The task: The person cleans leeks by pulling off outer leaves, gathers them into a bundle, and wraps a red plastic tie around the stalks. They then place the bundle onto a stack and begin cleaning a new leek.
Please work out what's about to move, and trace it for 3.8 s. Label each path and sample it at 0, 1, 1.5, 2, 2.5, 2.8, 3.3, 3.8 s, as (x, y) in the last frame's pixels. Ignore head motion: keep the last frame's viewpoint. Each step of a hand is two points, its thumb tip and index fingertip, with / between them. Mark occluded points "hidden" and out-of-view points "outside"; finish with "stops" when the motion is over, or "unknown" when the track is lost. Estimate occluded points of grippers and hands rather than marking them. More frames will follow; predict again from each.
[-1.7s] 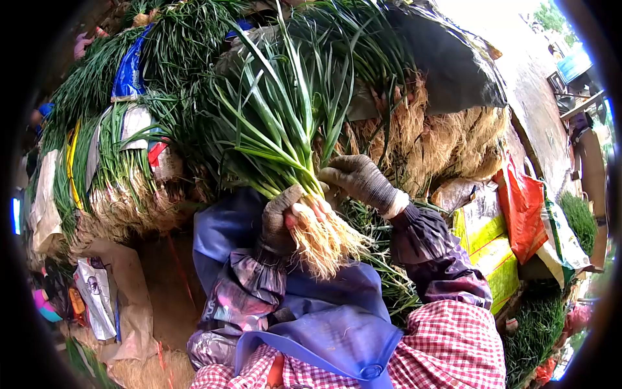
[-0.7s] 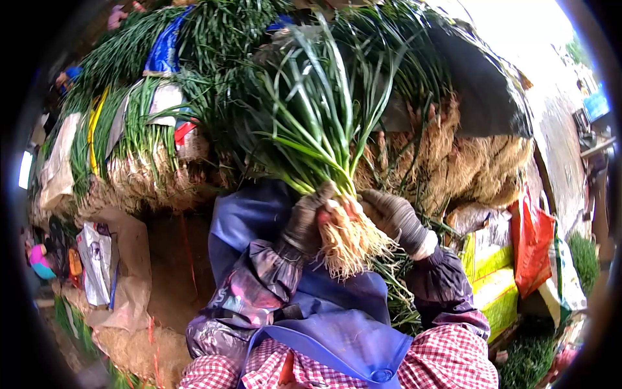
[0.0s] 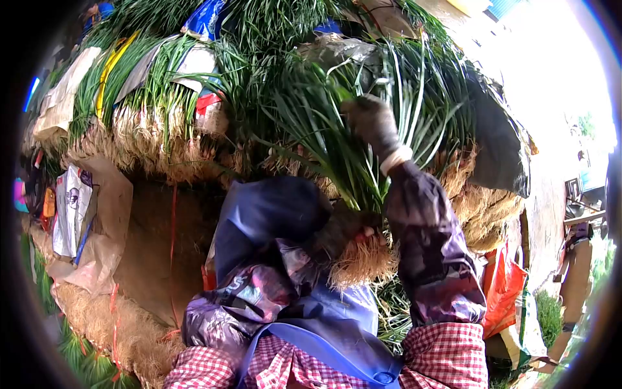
large bundle of leeks: (358, 180) (433, 203) (218, 173) (62, 288) (100, 242) (151, 247) (166, 259) (160, 255)
left hand: (376, 215)/(375, 222) (301, 236)/(359, 180) (141, 269)/(180, 236) (70, 316)/(72, 260) (111, 250)/(117, 247) (167, 252)/(172, 251) (183, 267)/(186, 273) (184, 259)/(184, 261)
right hand: (345, 106)/(351, 105) (355, 265)/(337, 206) (343, 157)/(354, 131) (273, 94)/(278, 98) (287, 143)/(284, 140) (280, 141)/(285, 148) (275, 143)/(280, 151) (280, 143)/(285, 150)

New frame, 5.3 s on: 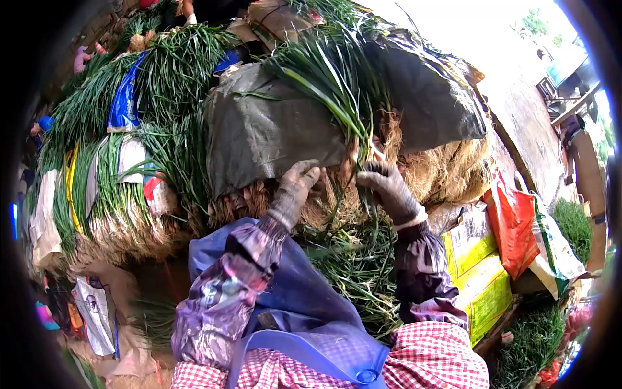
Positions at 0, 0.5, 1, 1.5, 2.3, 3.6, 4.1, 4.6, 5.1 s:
long-leaved leek: (340, 115) (318, 124) (288, 139) (298, 150) (291, 159) (287, 183) (285, 188) (288, 182) (285, 182)
leek with pinkish bulb: hidden hidden hidden hidden hidden (311, 180) (295, 184) (297, 180) (292, 179)
left hand: (317, 167)/(320, 164) (302, 154)/(306, 158) (263, 170)/(267, 178) (279, 198)/(272, 193) (266, 188)/(276, 193) (301, 226)/(302, 217) (284, 219)/(296, 228) (307, 206)/(313, 205) (301, 207)/(305, 206)
right hand: (358, 175)/(359, 182) (378, 169)/(388, 154) (290, 169)/(292, 158) (285, 171)/(301, 174) (282, 246)/(287, 203) (342, 200)/(338, 204) (326, 233)/(325, 228) (337, 196)/(344, 198) (336, 192)/(329, 195)

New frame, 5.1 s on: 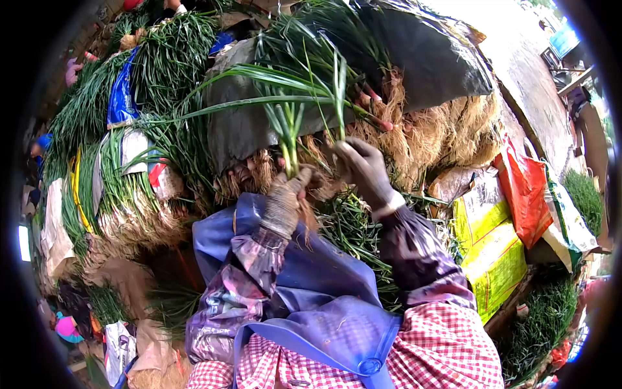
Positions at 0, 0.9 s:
slender leek: (340, 122) (305, 150)
left hand: (305, 170)/(309, 169) (311, 185)/(311, 186)
right hand: (340, 151)/(334, 154) (327, 177)/(321, 160)

